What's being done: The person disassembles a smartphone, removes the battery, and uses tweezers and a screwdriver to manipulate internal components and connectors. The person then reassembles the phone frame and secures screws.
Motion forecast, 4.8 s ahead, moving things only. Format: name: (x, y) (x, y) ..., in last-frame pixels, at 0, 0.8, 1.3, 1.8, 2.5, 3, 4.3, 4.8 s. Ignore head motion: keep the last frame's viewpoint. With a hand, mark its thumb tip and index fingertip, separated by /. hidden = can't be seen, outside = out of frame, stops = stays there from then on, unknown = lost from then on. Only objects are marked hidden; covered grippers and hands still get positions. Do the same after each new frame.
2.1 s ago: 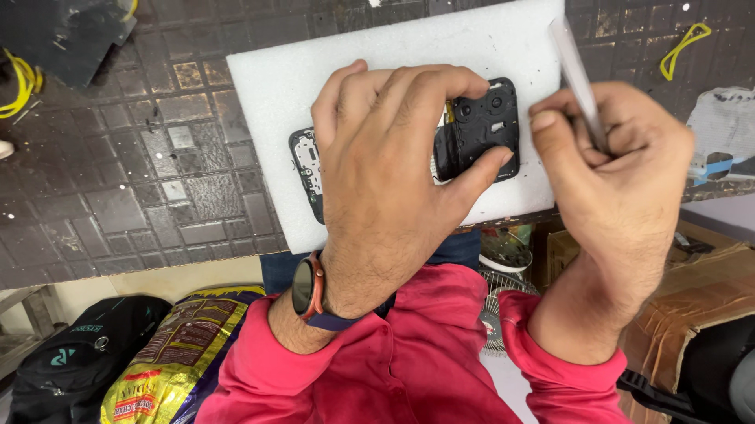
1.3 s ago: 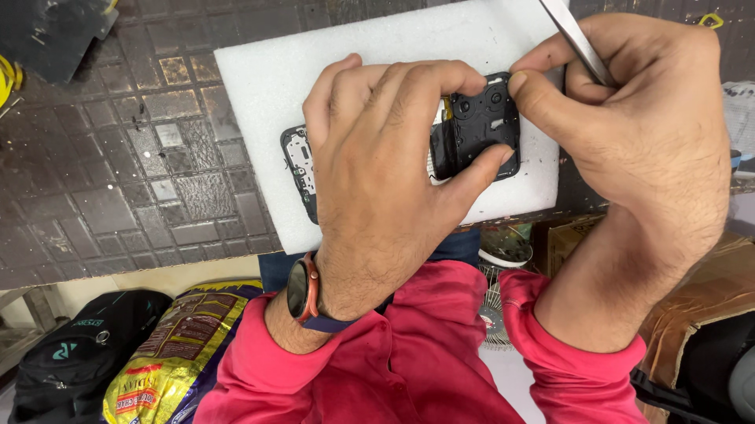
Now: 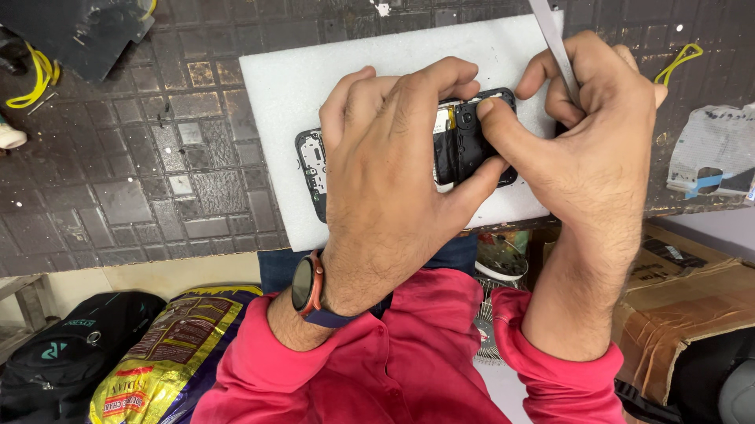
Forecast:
metal tweezers: (559, 53) (580, 47) (649, 95) (604, 103) (613, 92) (700, 68) (631, 5) (631, 5)
left hand: (498, 159)/(468, 70) (494, 161)/(470, 75) (494, 160)/(473, 74) (495, 160)/(473, 74) (496, 161)/(468, 73) (492, 150)/(459, 71) (384, 141)/(391, 99) (399, 143)/(390, 101)
right hand: (495, 106)/(538, 102) (531, 91)/(548, 98) (610, 120)/(618, 68) (517, 113)/(540, 89) (542, 110)/(555, 86) (695, 94)/(663, 41) outside outside

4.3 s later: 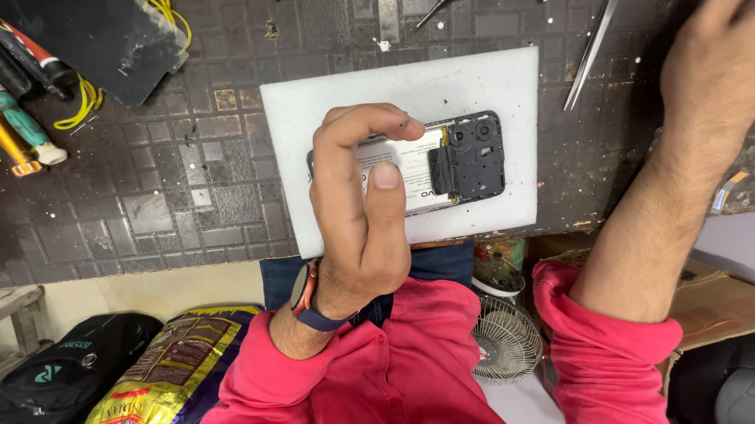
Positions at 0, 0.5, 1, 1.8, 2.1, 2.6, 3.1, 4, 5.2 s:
phone frame with orange flex cable: hidden hidden (603, 67) (516, 92) (556, 120) (416, 157) (442, 179) (414, 173) (411, 185)
left hand: (390, 162)/(395, 127) (403, 164)/(394, 129) (448, 162)/(414, 101) (445, 169)/(446, 141) (400, 169)/(401, 116) (334, 145)/(356, 120) (361, 161)/(379, 146) (341, 152)/(363, 133) (348, 175)/(367, 158)
right hand: (725, 29)/(726, 32) outside/(736, 66) (702, 36)/(666, 61) (689, 90)/(651, 63) (701, 83)/(662, 44) (640, 76)/(626, 63) (628, 72)/(625, 60) (623, 83)/(613, 70) (548, 147)/(560, 69)

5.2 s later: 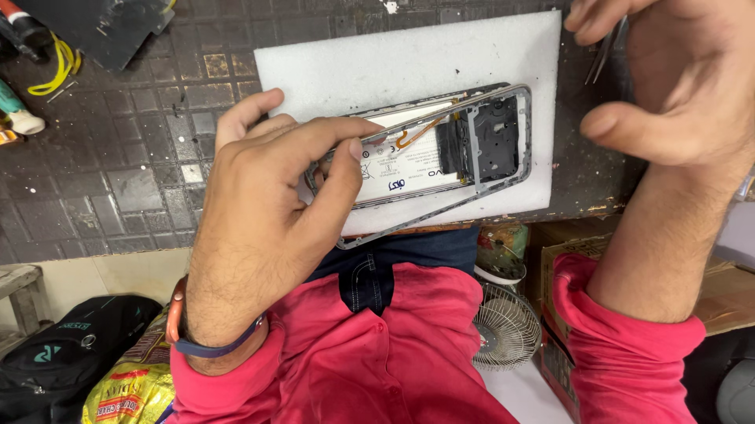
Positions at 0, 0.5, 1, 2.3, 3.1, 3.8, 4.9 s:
phone frame with orange flex cable: (422, 163) (450, 163) (474, 156) (433, 159) (431, 153) (424, 162) (420, 156)
left hand: (353, 150)/(373, 131) (370, 149)/(390, 131) (383, 145)/(406, 127) (354, 143)/(374, 132) (363, 134)/(382, 127) (359, 139)/(369, 123) (367, 236)/(348, 127)
right hand: (576, 122)/(595, 32) (550, 144)/(562, 38) (565, 125)/(566, 28) (528, 108)/(543, 64) (527, 114)/(545, 60) (498, 207)/(489, 88) (487, 211)/(489, 94)

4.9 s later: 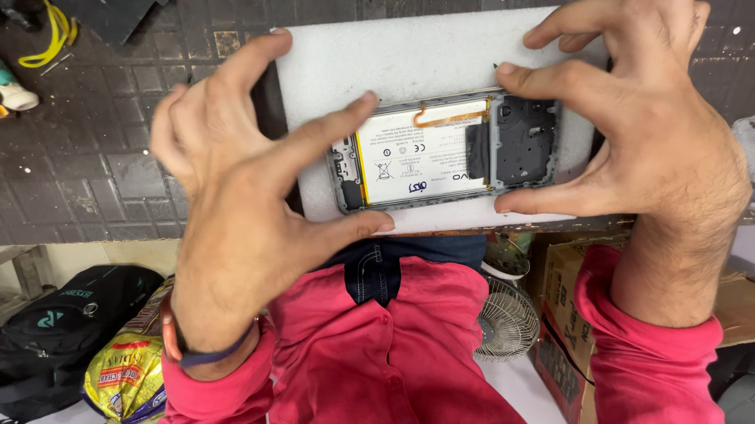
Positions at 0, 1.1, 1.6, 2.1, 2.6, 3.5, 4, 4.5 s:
opened smartphone: (441, 151) (432, 152) (436, 156) (432, 162) (442, 168) (441, 161) stops
metal tweezers: (643, 54) (643, 54) (663, 40) (705, 78) (610, 153) (570, 180) (544, 202) (567, 205)
left hand: (380, 232)/(367, 116) (437, 221)/(424, 74) (434, 213)/(423, 92) (430, 224)/(425, 104) (436, 228)/(434, 108) (433, 226)/(435, 104) (433, 226)/(439, 100) (440, 221)/(438, 101)
right hand: (506, 211)/(519, 86) (703, 29)/(714, 30) (697, 59)/(694, 53) (724, 85)/(713, 78) (577, 115)/(620, 133) (532, 125)/(588, 156) (514, 140)/(572, 172) (562, 152)/(620, 176)

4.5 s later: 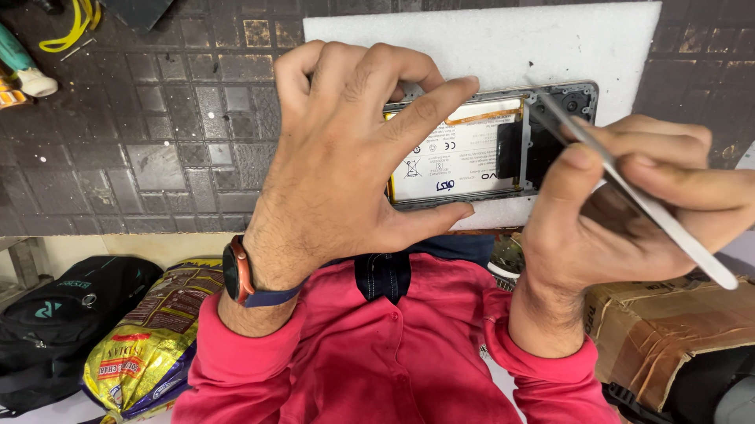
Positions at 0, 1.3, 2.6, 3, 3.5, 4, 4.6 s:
opened smartphone: (474, 145) (465, 145) (500, 176) (507, 196) (512, 199) (512, 191) (504, 192)
metal tweezers: (631, 186) (501, 174) (625, 195) (648, 254) (648, 263) (560, 278) (549, 285)
phone frame with orange flex cable: (474, 145) (465, 145) (506, 165) (511, 222) (516, 229) (511, 217) (498, 220)
left hand: (461, 212)/(470, 88) (465, 187)/(460, 75) (467, 208)/(443, 145) (481, 241)/(483, 197) (495, 259)/(494, 203) (485, 228)/(490, 195) (487, 229)/(489, 197)
right hand: (592, 143)/(650, 169) (529, 160)/(504, 92) (532, 178)/(627, 126) (546, 224)/(587, 190) (556, 233)/(584, 199) (486, 245)/(529, 226) (485, 242)/(532, 221)

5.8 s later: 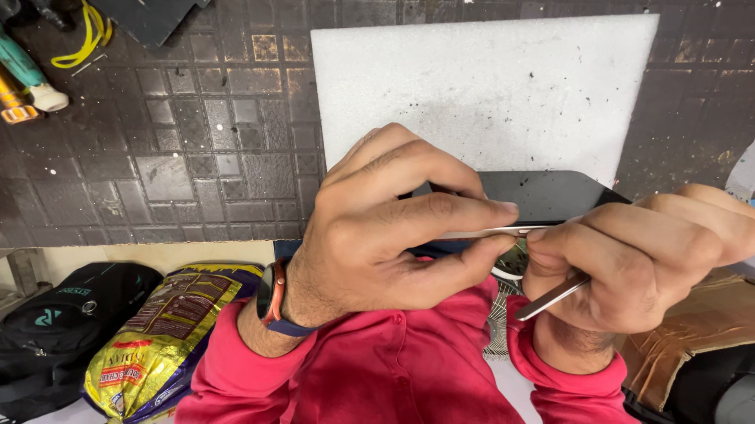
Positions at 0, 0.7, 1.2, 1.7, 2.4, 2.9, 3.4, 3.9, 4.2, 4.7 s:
opened smartphone: (519, 201) (508, 199) (488, 203) (500, 134) (503, 133) (500, 129) (504, 119) (495, 136) (485, 121) (404, 123)
metal tweezers: (560, 292) (557, 260) (674, 253) (689, 140) (649, 163) (642, 161) (574, 88) (655, 156) (695, 199) (629, 212)
phone frame with orange flex cable: (513, 231) (508, 215) (488, 203) (500, 134) (503, 133) (500, 129) (504, 119) (495, 136) (485, 121) (417, 123)
left hand: (502, 237)/(506, 211) (488, 225)/(471, 187) (512, 315)/(495, 132) (488, 176)/(481, 91) (492, 171)/(480, 93) (491, 171)/(471, 98) (486, 169)/(469, 76) (481, 165)/(473, 88) (463, 158)/(470, 69) (454, 196)/(476, 125)
right hand: (520, 224)/(550, 229) (536, 203)/(550, 184) (615, 232)/(592, 203) (623, 161)/(664, 142) (585, 164)/(620, 159) (561, 157)/(598, 149) (526, 149)/(545, 130) (632, 163)/(631, 159) (603, 207)/(609, 191) (495, 201)/(528, 185)

